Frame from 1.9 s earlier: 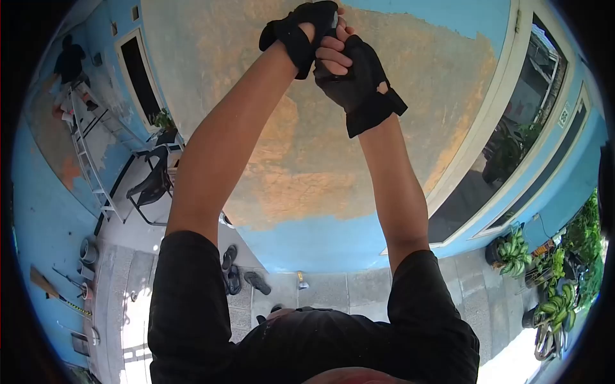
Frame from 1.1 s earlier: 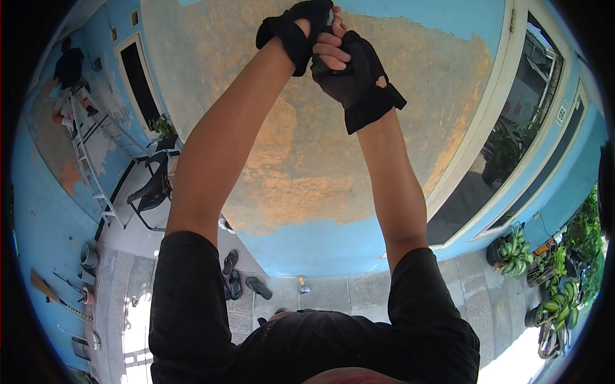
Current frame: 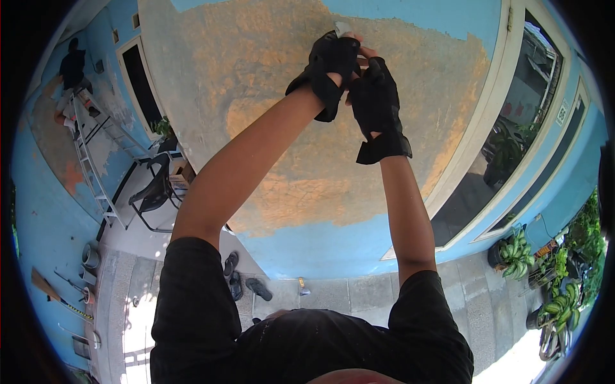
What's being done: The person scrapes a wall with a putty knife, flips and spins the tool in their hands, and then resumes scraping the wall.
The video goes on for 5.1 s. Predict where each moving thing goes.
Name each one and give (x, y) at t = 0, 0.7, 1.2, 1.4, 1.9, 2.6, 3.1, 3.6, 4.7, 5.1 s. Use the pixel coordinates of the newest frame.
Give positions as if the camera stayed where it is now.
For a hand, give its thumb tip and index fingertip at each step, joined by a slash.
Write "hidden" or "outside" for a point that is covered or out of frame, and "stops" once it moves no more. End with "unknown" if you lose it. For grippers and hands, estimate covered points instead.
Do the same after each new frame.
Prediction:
putty knife with black handle: (344, 35) (335, 40) (333, 36) (332, 40) (338, 38) (341, 27) (346, 38) (344, 30) (339, 36) (337, 32)
left hand: (349, 32)/(362, 41) (334, 25)/(346, 35) (332, 27)/(339, 35) (329, 22)/(334, 33) (336, 16)/(341, 26) (338, 10)/(344, 25) (343, 16)/(353, 29) (350, 12)/(355, 26) (336, 20)/(344, 34) (333, 20)/(341, 32)
right hand: (353, 65)/(356, 48) (349, 52)/(346, 39) (343, 45)/(343, 34) (341, 49)/(341, 37) (347, 45)/(348, 36) (352, 35)/(352, 28) (354, 46)/(354, 46) (350, 39)/(349, 38) (344, 45)/(347, 39) (348, 41)/(350, 36)

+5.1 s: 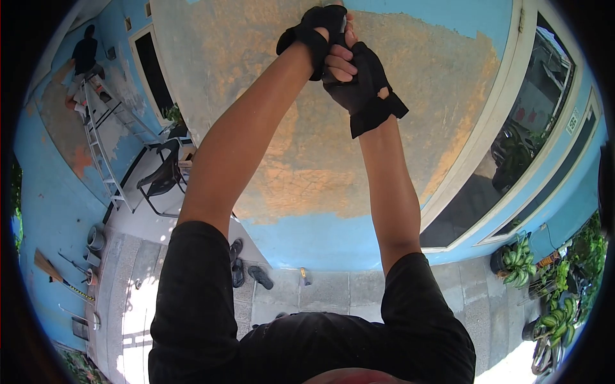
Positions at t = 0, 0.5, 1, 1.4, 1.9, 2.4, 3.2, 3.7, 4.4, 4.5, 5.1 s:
putty knife with black handle: (343, 25) (339, 27) (343, 26) (348, 29) (354, 35) (357, 33) (356, 29) (350, 27) (353, 36) (351, 29) (347, 25)
left hand: (340, 13)/(349, 25) (336, 16)/(342, 27) (345, 12)/(345, 25) (341, 11)/(351, 25) (349, 12)/(357, 25) (356, 14)/(363, 28) (349, 15)/(356, 31) (347, 15)/(339, 27) (347, 14)/(354, 26) (345, 18)/(353, 30) (338, 9)/(348, 21)
right hand: (352, 34)/(355, 29) (349, 36)/(347, 28) (350, 34)/(349, 26) (356, 37)/(356, 28) (363, 42)/(363, 41) (368, 42)/(366, 34) (364, 38)/(363, 33) (359, 37)/(359, 31) (360, 41)/(361, 36) (358, 41)/(359, 36) (357, 34)/(358, 37)

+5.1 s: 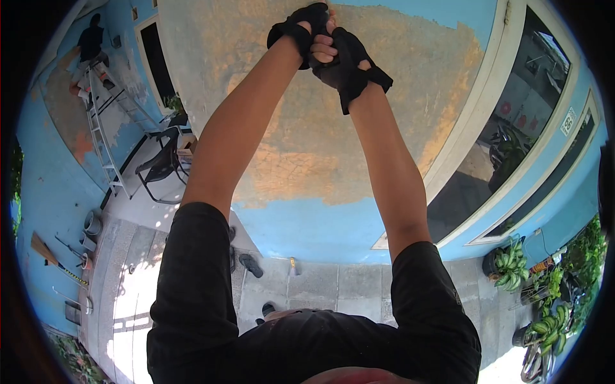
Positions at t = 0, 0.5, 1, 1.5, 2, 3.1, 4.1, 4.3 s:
putty knife with black handle: (327, 17) (341, 184) (352, 210) (359, 212) (345, 214) (229, 248) (244, 250) (245, 253)
left hand: (322, 4)/(331, 15) (344, 204)/(341, 200) (337, 223)/(360, 230) (315, 227)/(347, 234) (289, 231)/(314, 237) (242, 254)/(251, 261) (249, 269)/(250, 269) (249, 274)/(251, 270)
right hand: (332, 24)/(332, 26) (341, 197)/(350, 191) (351, 223)/(354, 217) (358, 225)/(362, 218) (338, 229)/(346, 221) (240, 269)/(240, 259) (281, 272)/(254, 254) (280, 271)/(252, 254)

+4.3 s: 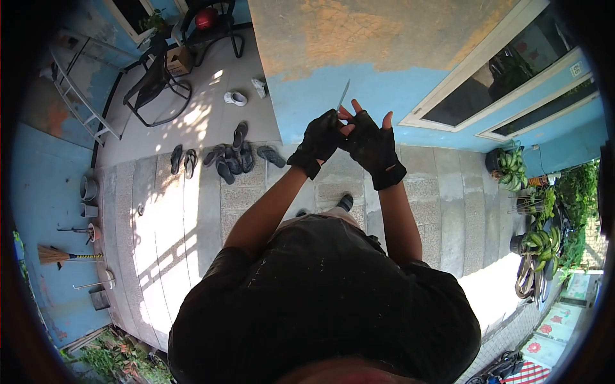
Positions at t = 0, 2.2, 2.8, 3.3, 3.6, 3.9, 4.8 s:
putty knife with black handle: (340, 103) (315, 75) (338, 112) (388, 104) (409, 107) (410, 102) (430, 41)
left hand: (348, 125)/(346, 122) (322, 86)/(325, 89) (345, 118)/(351, 120) (372, 109)/(373, 104) (504, 135)/(520, 122) (519, 135)/(532, 126) (416, 40)/(417, 41)
right hand: (394, 112)/(351, 101) (304, 123)/(311, 88) (340, 130)/(337, 129) (389, 118)/(389, 114) (408, 117)/(408, 116) (413, 111)/(412, 109) (440, 51)/(428, 42)

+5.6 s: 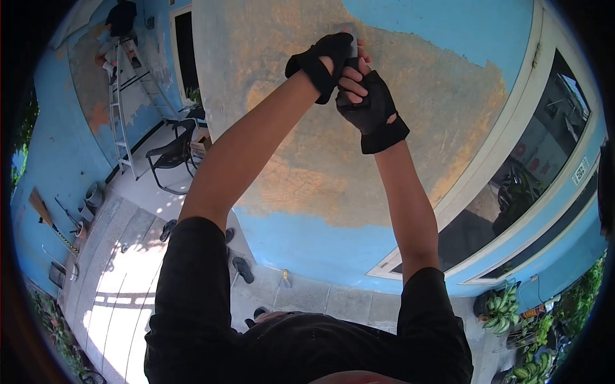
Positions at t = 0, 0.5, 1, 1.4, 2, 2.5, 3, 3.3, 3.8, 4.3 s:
putty knife with black handle: (352, 50) (347, 21) (346, 20) (345, 27) (344, 14) (346, 23) (351, 23) (345, 24) (346, 23) hidden
left hand: (347, 30)/(361, 45) (345, 18)/(352, 32) (343, 19)/(349, 30) (341, 21)/(350, 31) (340, 6)/(348, 19) (343, 11)/(349, 22) (354, 20)/(357, 37) (335, 10)/(344, 21) (340, 14)/(347, 25) (335, 12)/(341, 23)
right hand: (364, 60)/(366, 58) (357, 37)/(355, 32) (354, 33)/(352, 25) (350, 36)/(353, 28) (347, 20)/(347, 16) (348, 32)/(351, 31) (352, 32)/(355, 31) (348, 32)/(349, 30) (350, 33)/(353, 32) (346, 28)/(348, 29)

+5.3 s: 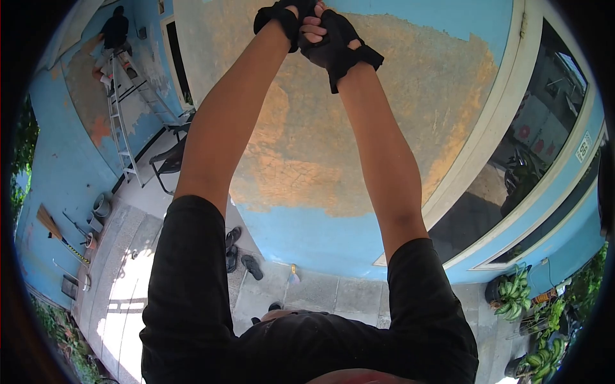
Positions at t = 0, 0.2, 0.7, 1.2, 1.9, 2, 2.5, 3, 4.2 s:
left hand: outside/(321, 4) (316, 0)/(319, 13) (317, 6)/(319, 18) (316, 3)/(316, 15) (314, 2)/(312, 16) outside/(313, 13) outside/(320, 14) outside/(321, 11) (302, 3)/(307, 15)
right hand: (317, 5)/(322, 5) (315, 18)/(316, 16) (322, 16)/(326, 19) (321, 17)/(324, 18) (317, 17)/(320, 18) (316, 15)/(318, 15) (319, 13)/(322, 15) (320, 18)/(323, 16) (319, 12)/(316, 15)

